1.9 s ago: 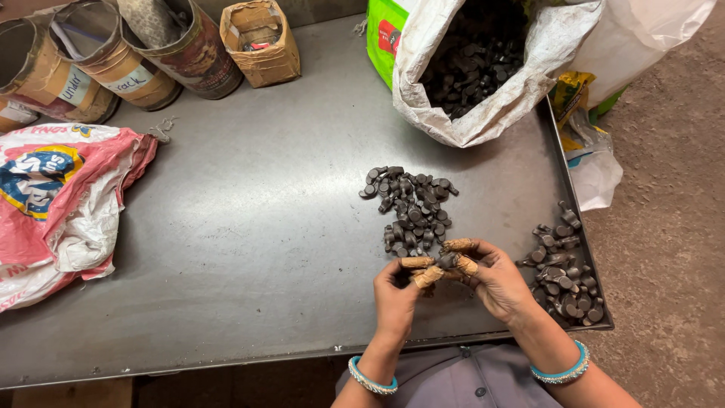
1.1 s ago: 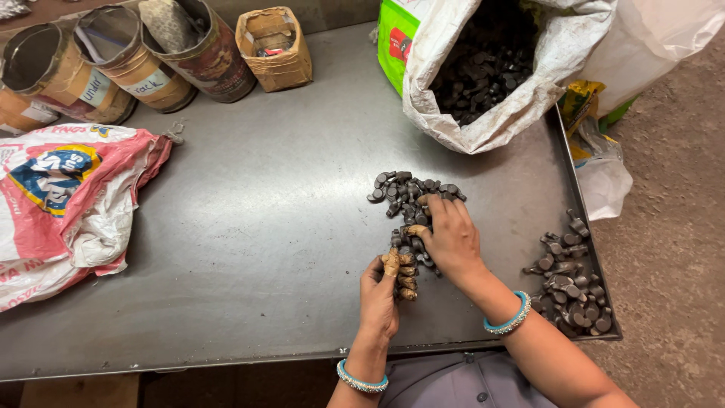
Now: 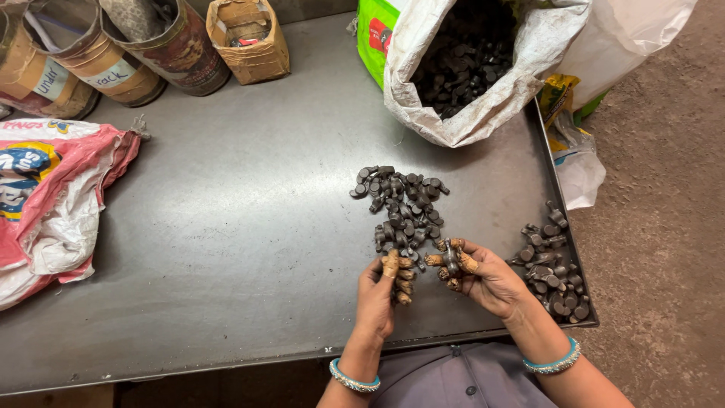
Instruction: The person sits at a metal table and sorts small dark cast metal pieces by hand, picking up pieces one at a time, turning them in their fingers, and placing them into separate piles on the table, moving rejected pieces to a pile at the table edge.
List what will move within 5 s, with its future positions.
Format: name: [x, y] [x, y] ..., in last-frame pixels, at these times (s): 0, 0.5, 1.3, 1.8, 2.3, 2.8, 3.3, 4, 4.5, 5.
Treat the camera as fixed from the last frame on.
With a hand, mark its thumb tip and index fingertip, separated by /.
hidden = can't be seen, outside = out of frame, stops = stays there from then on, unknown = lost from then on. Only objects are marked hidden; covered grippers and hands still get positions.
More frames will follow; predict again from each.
bunch of dark metal pieces: [394, 283] [398, 294] [386, 291] [398, 292] [418, 297] [395, 296] [409, 295] [401, 293] stops
small handful of dark metal pieces: hidden [425, 240] [445, 269] [454, 272] [449, 276] hidden hidden hidden hidden hidden
small handful of dark metal pieces: hidden hidden hidden hidden hidden hidden hidden [440, 214] [452, 252] [463, 258]
left hand: [392, 259]/[402, 262] [394, 262]/[405, 269] [381, 262]/[389, 267] [396, 264]/[405, 268] [405, 268]/[426, 275] [385, 261]/[406, 269] [401, 262]/[418, 263] [396, 263]/[415, 262] stops
right hand: [464, 255]/[446, 244] [430, 249]/[412, 221] [441, 276]/[449, 254] [466, 261]/[452, 257] [445, 272]/[442, 258] [452, 244]/[455, 232] [445, 266]/[437, 262] [436, 234]/[441, 219] [442, 264]/[456, 234] [473, 252]/[457, 241]

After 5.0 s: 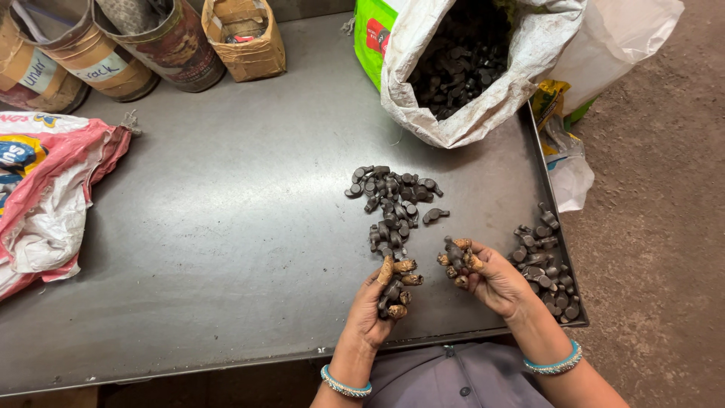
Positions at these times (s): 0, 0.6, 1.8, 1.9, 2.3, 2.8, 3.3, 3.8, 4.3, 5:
bunch of dark metal pieces: [392, 296] [405, 297] [418, 310] [419, 309] [416, 309] [410, 242] hidden hidden hidden hidden
small handful of dark metal pieces: [457, 258] [439, 279] hidden hidden hidden hidden hidden hidden hidden hidden
bunch of dark metal pieces: hidden hidden hidden hidden hidden hidden [430, 216] [430, 260] [421, 275] [384, 287]
left hand: [385, 263]/[405, 266] [398, 267]/[418, 271] [419, 278]/[427, 281] [418, 277]/[428, 282] [411, 271]/[423, 282] [394, 203]/[423, 213] [424, 90]/[425, 76] [413, 265]/[414, 248] [402, 271]/[403, 265] [382, 254]/[394, 262]
right hand: [467, 253]/[451, 241] [448, 285]/[438, 266] [450, 262]/[441, 249] [451, 262]/[441, 251] [447, 263]/[439, 253] [432, 212]/[422, 184] [432, 224]/[428, 208] [437, 273]/[442, 248] [443, 269]/[431, 259] [416, 265]/[416, 246]

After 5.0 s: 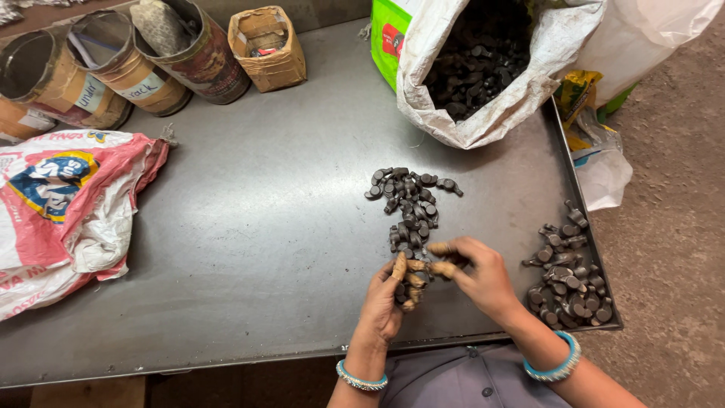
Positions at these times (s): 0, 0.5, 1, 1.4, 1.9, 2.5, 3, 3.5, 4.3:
bunch of dark metal pieces: [404, 288] [389, 268] [408, 263] [403, 278] [441, 300] [439, 303] [433, 301] [402, 282] [412, 281]
small handful of dark metal pieces: hidden [446, 248] [472, 261] [476, 260] [462, 271] [470, 280] [460, 286] hidden hidden
left hand: [402, 256]/[414, 263] [413, 268]/[385, 234] [423, 261]/[406, 234] [421, 271]/[415, 254] [446, 285]/[452, 277] [437, 268]/[449, 282] [428, 270]/[441, 278] [404, 255]/[412, 256] [413, 256]/[423, 252]
right hand: [436, 267]/[436, 247] [439, 257]/[443, 239] [473, 265]/[463, 248] [490, 266]/[495, 248] [475, 270]/[467, 249] [474, 266]/[472, 272] [469, 271]/[466, 280] [493, 265]/[470, 240] [492, 248]/[473, 245]

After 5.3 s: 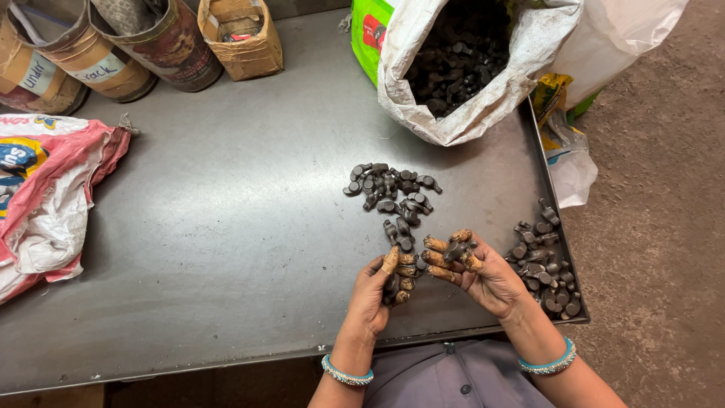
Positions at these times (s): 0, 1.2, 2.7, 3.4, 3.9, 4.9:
bunch of dark metal pieces: [394, 283] [386, 250] [383, 279] [411, 302] [357, 278] [378, 280]
small handful of dark metal pieces: hidden hidden hidden hidden [424, 268] [456, 269]
left hand: [393, 253]/[399, 257] [391, 255]/[388, 239] [406, 276]/[405, 251] [410, 266]/[427, 271] [347, 253]/[368, 246] [371, 257]/[387, 250]
right hand: [471, 255]/[455, 239] [583, 284]/[606, 284] [474, 272]/[461, 237] [449, 288]/[433, 266] [431, 281]/[426, 257] [468, 263]/[443, 254]

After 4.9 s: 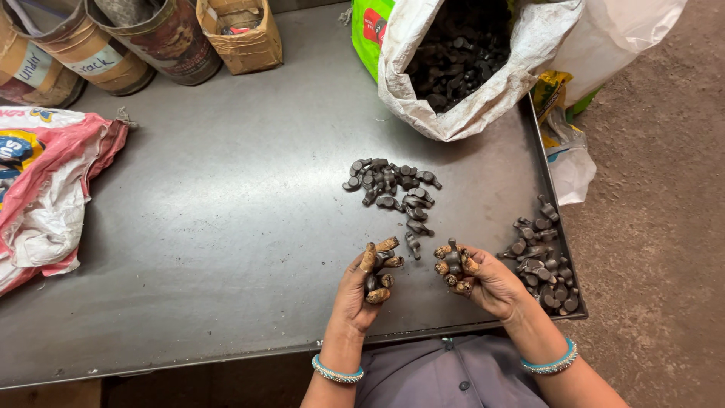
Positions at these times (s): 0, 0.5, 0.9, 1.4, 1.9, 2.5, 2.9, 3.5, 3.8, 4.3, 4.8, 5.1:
bunch of dark metal pieces: [376, 275] [394, 282] [363, 267] [383, 268] [394, 273] [399, 287] [306, 200] [274, 138] [321, 266] [326, 283] [363, 267] [424, 167]
small handful of dark metal pieces: [454, 264] [426, 256] hidden hidden hidden hidden hidden hidden hidden hidden hidden hidden
bunch of dark metal pieces: hidden hidden hidden hidden hidden [436, 272] [438, 268] [436, 264] [447, 252] [453, 260] [478, 247] [490, 255]
left hand: [369, 252]/[386, 246] [376, 256]/[403, 254] [345, 242]/[374, 236] [368, 243]/[389, 241] [382, 243]/[403, 242] [405, 269]/[410, 266] [306, 164]/[312, 172] [261, 86]/[276, 90] [310, 233]/[331, 227] [319, 254]/[337, 247] [363, 236]/[380, 235] [419, 122]/[434, 127]
right hand: [467, 258]/[442, 249] [429, 261]/[418, 244] [430, 263]/[408, 245] [406, 275]/[396, 251] [439, 265]/[434, 245] [443, 265]/[449, 245] [430, 286]/[425, 254] [420, 269]/[423, 246] [457, 246]/[445, 234] [463, 253]/[437, 244] [488, 252]/[475, 223] [500, 263]/[499, 237]

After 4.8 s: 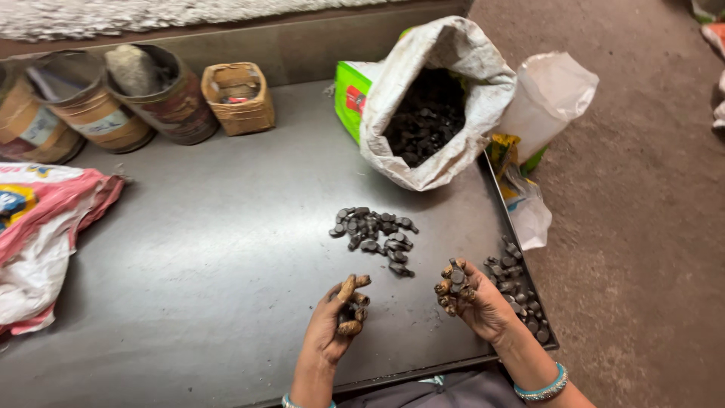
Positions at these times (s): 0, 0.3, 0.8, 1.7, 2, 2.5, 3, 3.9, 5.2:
bunch of dark metal pieces: [350, 311] [403, 215] hidden hidden hidden hidden hidden hidden hidden
bunch of dark metal pieces: [455, 284] [467, 293] [484, 302] [416, 310] [352, 302] [363, 300] [401, 325] [371, 312] [382, 315]
small handful of dark metal pieces: hidden hidden hidden hidden [403, 272] [430, 295] [426, 307] hidden hidden
small handful of dark metal pieces: hidden hidden hidden hidden hidden hidden hidden [423, 291] [450, 302]
left hand: [350, 279]/[365, 279] [396, 176]/[409, 181] [365, 208]/[348, 201] [377, 291]/[388, 289] [360, 281]/[359, 276] [371, 289]/[369, 277] [406, 306]/[408, 298] [377, 290]/[381, 288] [390, 299]/[395, 286]
right hand: [464, 287]/[451, 263] [476, 299]/[473, 276] [470, 311]/[478, 290] [424, 312]/[425, 289] [403, 283]/[402, 258] [441, 302]/[440, 277] [436, 304]/[428, 294] [425, 296]/[420, 274] [463, 296]/[446, 281]

